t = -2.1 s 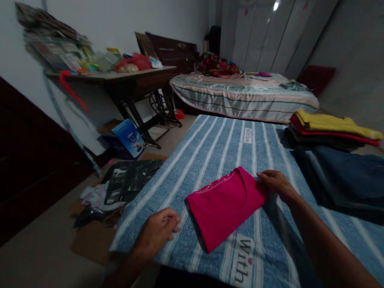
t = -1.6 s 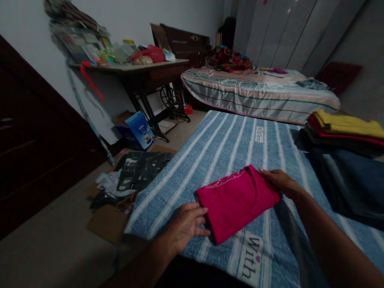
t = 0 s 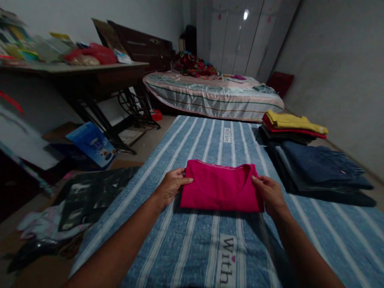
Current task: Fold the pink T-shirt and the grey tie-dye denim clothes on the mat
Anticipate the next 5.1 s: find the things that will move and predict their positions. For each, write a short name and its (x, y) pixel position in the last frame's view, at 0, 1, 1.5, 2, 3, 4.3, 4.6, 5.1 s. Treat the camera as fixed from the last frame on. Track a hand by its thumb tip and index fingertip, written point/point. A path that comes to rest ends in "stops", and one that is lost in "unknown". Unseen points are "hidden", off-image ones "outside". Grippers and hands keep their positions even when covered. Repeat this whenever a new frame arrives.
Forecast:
left hand: (196, 181)/(193, 172) (192, 180)/(190, 177) (189, 182)/(190, 178) (190, 173)/(189, 174) (194, 170)/(192, 171) stops
right hand: (251, 176)/(254, 181) (218, 182)/(215, 182) (193, 174)/(194, 178) (196, 173)/(196, 175) (196, 174)/(196, 175) (194, 170)/(194, 170) stops

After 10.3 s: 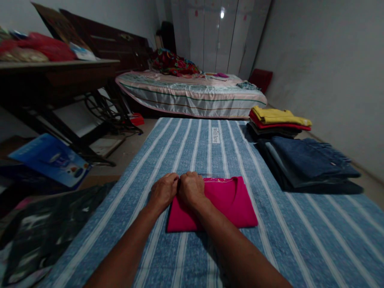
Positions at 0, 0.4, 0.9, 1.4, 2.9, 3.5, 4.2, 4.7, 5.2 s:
left hand: (176, 180)/(179, 182) (177, 180)/(179, 183) (176, 180)/(179, 182) (176, 180)/(178, 182) (178, 200)/(182, 185) stops

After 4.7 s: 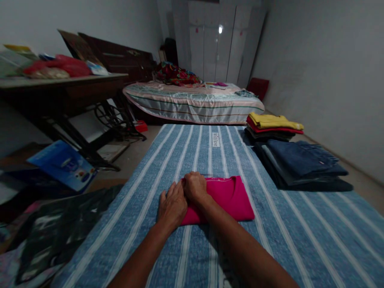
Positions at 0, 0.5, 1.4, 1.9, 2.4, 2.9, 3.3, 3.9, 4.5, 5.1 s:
left hand: (182, 197)/(185, 184) (183, 196)/(187, 184) (186, 196)/(186, 184) (189, 193)/(191, 185) stops

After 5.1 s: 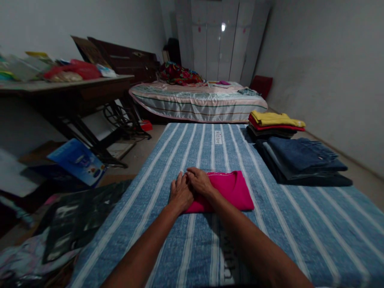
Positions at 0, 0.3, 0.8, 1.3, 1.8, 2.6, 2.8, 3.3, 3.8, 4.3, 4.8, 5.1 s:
left hand: (193, 187)/(194, 176) (193, 187)/(192, 176) (192, 188)/(193, 176) (191, 187)/(191, 175) (202, 178)/(197, 175) (205, 181)/(200, 169) (205, 179)/(200, 168) (204, 178)/(199, 168) (204, 178)/(199, 169) stops
right hand: (188, 173)/(185, 172) (188, 175)/(185, 178) (190, 174)/(186, 178) (190, 173)/(187, 170) (224, 187)/(217, 182) (228, 189)/(223, 186) stops

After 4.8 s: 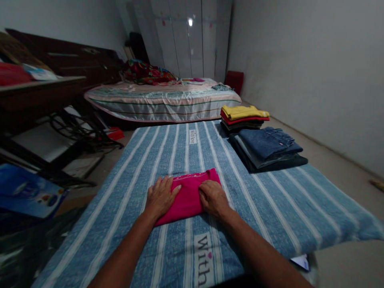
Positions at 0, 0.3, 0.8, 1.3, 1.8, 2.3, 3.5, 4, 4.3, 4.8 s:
left hand: (177, 189)/(172, 179) (176, 189)/(172, 180) (176, 190)/(172, 180) (177, 189)/(172, 180) (171, 181)/(164, 174) (169, 189)/(164, 181) (170, 190)/(166, 182) (169, 191)/(165, 182) (167, 187)/(163, 180) (200, 177)/(200, 180)

